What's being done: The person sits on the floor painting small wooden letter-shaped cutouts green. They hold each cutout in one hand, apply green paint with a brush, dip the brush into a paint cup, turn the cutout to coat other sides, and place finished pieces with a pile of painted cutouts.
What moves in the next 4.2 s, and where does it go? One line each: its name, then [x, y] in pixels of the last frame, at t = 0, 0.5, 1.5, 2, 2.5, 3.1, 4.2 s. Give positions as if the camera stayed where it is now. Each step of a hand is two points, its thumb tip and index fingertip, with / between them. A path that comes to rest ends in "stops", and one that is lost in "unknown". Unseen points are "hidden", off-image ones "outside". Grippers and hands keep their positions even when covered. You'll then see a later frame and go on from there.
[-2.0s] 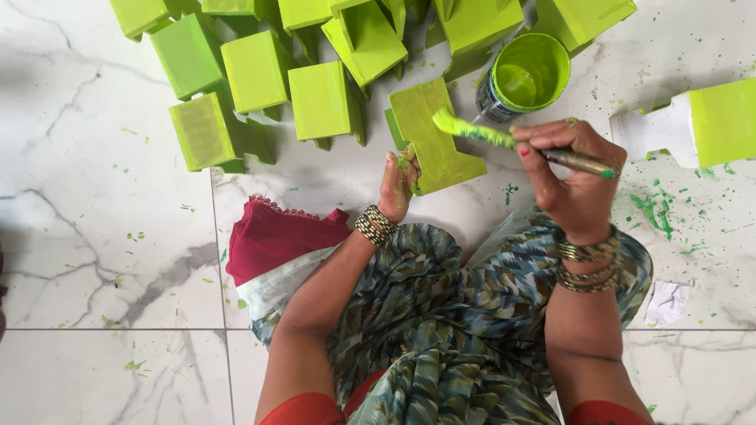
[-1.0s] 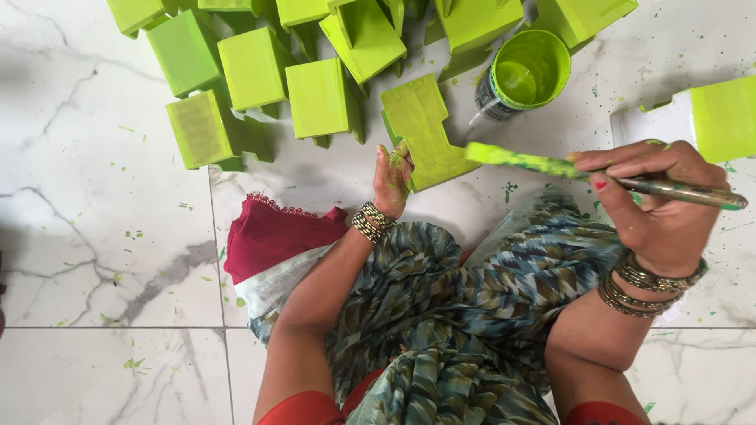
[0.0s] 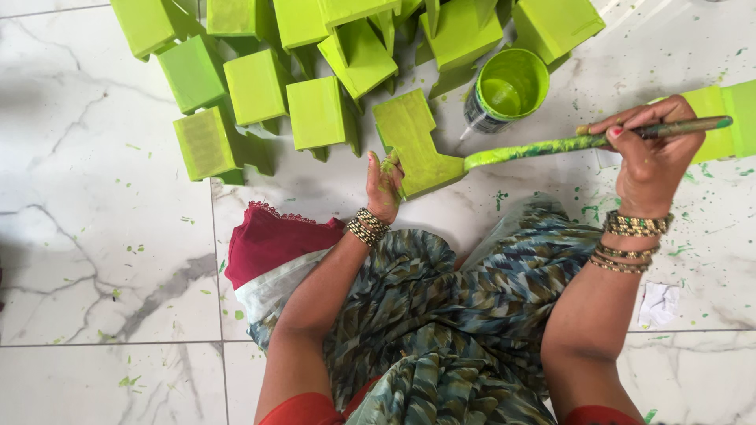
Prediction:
paintbrush: [597, 141] [678, 223] outside outside outside outside outside
fully green wooden cutout: [415, 145] [429, 198] [400, 302] [392, 299] [382, 320] [392, 326] [392, 269]
left hand: [367, 155]/[398, 170] [349, 256]/[419, 246] outside outside outside outside outside/[384, 398]
right hand: [618, 124]/[638, 131] outside outside outside outside outside outside

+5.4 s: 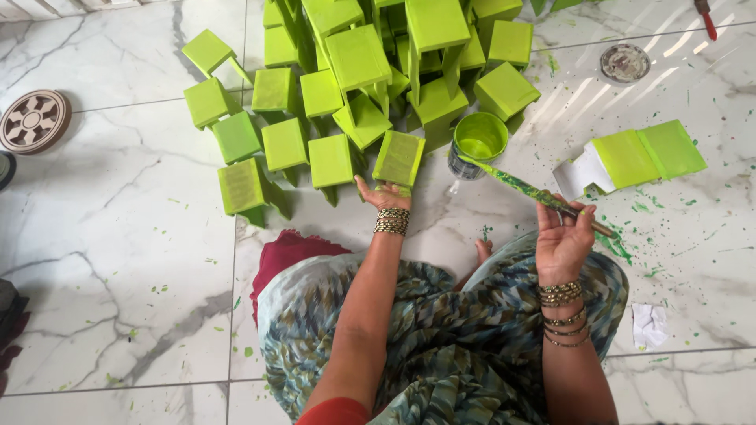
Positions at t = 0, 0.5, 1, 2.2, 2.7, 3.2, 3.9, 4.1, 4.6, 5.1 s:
paintbrush: [537, 195] [492, 262] [295, 160] [104, 99] outside outside [409, 98] [394, 79] [402, 22] [380, 67]
fully green wooden cutout: [398, 161] [383, 165] stops
left hand: [345, 167]/[383, 155] [296, 217]/[320, 208] [248, 172]/[297, 167] [315, 172]/[338, 187] [333, 190]/[349, 206] [381, 168]/[392, 185] [393, 196]/[399, 205] [394, 194]/[402, 205] [377, 188]/[391, 206] [367, 190]/[382, 210]
right hand: [600, 205]/[577, 202] [560, 232]/[565, 234] [453, 141]/[463, 150] [388, 170]/[390, 163] [354, 137]/[337, 113] [403, 67]/[392, 48] [484, 173]/[465, 157] [483, 157]/[465, 142] [472, 97]/[475, 93] [421, 144]/[433, 119]

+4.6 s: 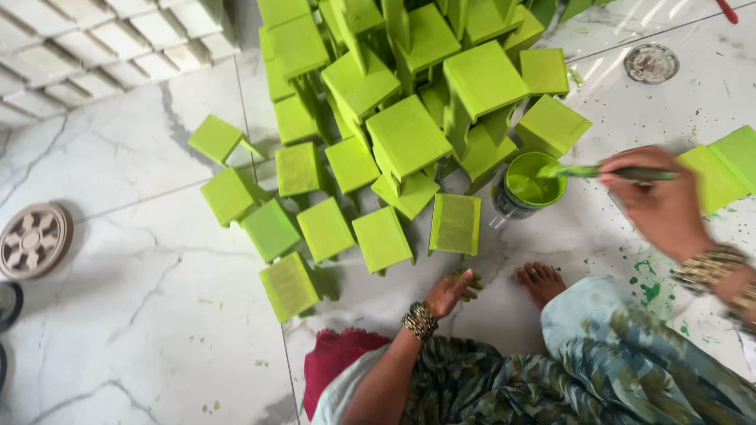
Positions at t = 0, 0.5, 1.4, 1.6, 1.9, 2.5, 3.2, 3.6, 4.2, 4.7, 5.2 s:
paintbrush: [605, 172] [517, 183] [591, 190] stops
lime-topped cutout with white sides: [704, 179] [704, 179] [668, 191] [624, 184] [646, 163] stops
green-topped cutout with one white side: [737, 156] [737, 156] [737, 156] [737, 156] [737, 156] [737, 156] [751, 160] [699, 182] [623, 215] [581, 208] [501, 220]
left hand: [469, 268]/[479, 277] [457, 270]/[470, 282] [440, 274]/[456, 276] [440, 273]/[455, 273] [441, 271]/[454, 270] [469, 271]/[478, 269] [529, 307]/[528, 281] [623, 274]/[589, 193] [618, 295]/[621, 259] [601, 327]/[621, 291] [539, 343]/[550, 292]
right hand: [598, 183]/[601, 178] [519, 221]/[526, 193] [703, 194]/[690, 194] [656, 188]/[646, 191] [673, 189]/[656, 191] outside outside [559, 246]/[557, 239] [646, 228]/[623, 224] [696, 255]/[668, 234] [677, 192]/[691, 145]

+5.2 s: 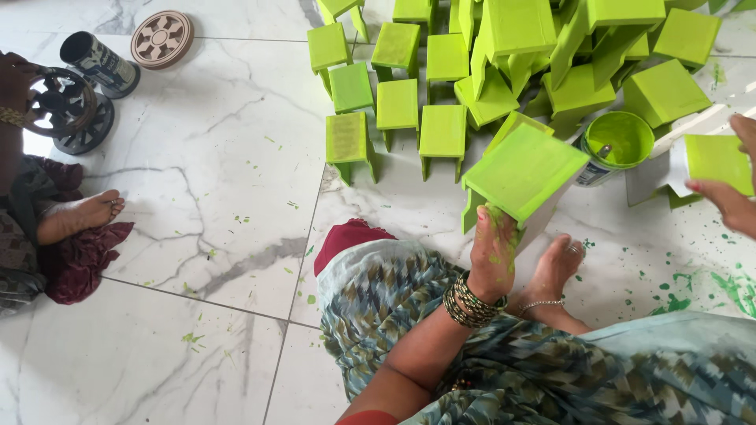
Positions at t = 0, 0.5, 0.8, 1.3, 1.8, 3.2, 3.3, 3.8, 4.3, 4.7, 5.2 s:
paintbrush: [605, 151] [605, 151] [605, 151] [605, 151] [609, 153] [706, 129] [712, 131] [707, 143] [696, 138] [678, 142] [683, 138]
green-topped cutout with one white side: [523, 177] [549, 169] [589, 178] [541, 172] [556, 168] [562, 170] [563, 172] [575, 174] [580, 167] [591, 165] [587, 168]
left hand: [480, 209]/[513, 186] [510, 192]/[531, 179] [555, 188]/[580, 175] [494, 191]/[514, 182] [509, 188]/[527, 171] [520, 183]/[534, 168] [522, 187]/[536, 172] [539, 190]/[548, 172] [548, 181]/[555, 165] [554, 177]/[570, 184] [548, 181]/[562, 192]
right hand: [688, 168]/[728, 125] [745, 99]/[736, 109] outside [722, 160]/outside [624, 147]/[636, 136] [749, 122]/[755, 113] [753, 124]/outside [745, 139]/[754, 133] [741, 136]/[744, 129] [734, 133]/[747, 131] [742, 130]/[753, 126]

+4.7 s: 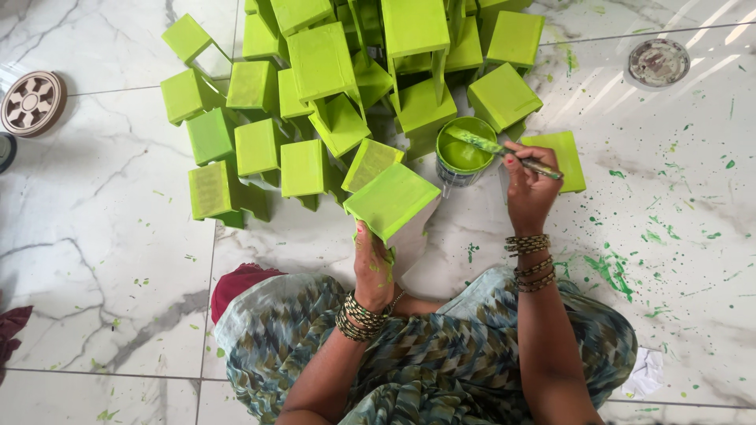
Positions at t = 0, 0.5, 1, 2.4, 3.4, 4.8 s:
paintbrush: [504, 152] [500, 152] [527, 155] [477, 203] [469, 221] [496, 191]
green-topped cutout with one white side: [393, 205] [394, 206] [398, 215] [310, 242] [280, 247] [289, 266]
left hand: [358, 224]/[379, 226] [357, 226]/[376, 234] [363, 233]/[382, 215] [265, 268]/[288, 244] [231, 275]/[253, 252] [237, 299]/[248, 272]
right hand: [511, 155]/[520, 153] [503, 158]/[511, 154] [526, 160]/[534, 156] [482, 206]/[490, 205] [474, 228]/[483, 229] [531, 239]/[526, 232]

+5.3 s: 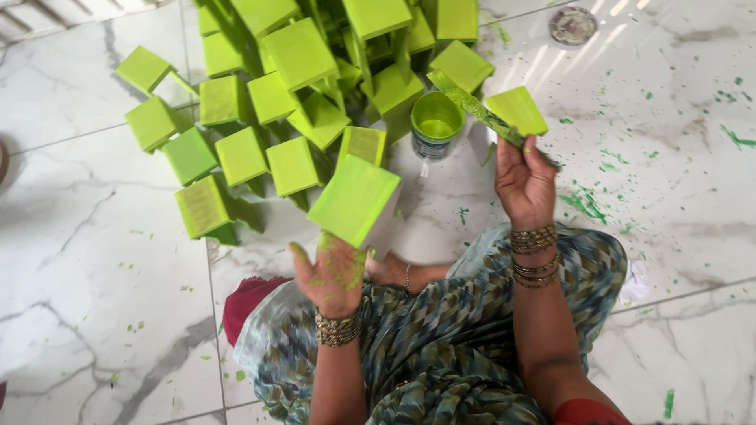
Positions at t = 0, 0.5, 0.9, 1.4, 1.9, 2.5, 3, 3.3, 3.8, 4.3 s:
paintbrush: [494, 122] [535, 138] [521, 148] [510, 175] [496, 182] [499, 179] [504, 175] [518, 162] [530, 146] [531, 156]
green-topped cutout with one white side: [357, 205] [376, 190] [378, 205] [383, 213] [387, 214] stops
left hand: [290, 248]/[337, 219] [324, 231]/[354, 201] [292, 237]/[345, 211] [289, 235]/[345, 203] [295, 234]/[349, 209] [296, 237]/[351, 210] [294, 237]/[354, 207] [292, 238]/[355, 204] [292, 239]/[353, 207] [292, 241]/[351, 210]
right hand: [534, 141]/[526, 127] [568, 131]/[570, 121] [567, 145]/[573, 136] [514, 177]/[540, 169] [489, 189]/[518, 171] [501, 179]/[531, 165] [511, 172]/[542, 161] [532, 160]/[564, 156] [541, 144]/[576, 141] [545, 155]/[577, 152]

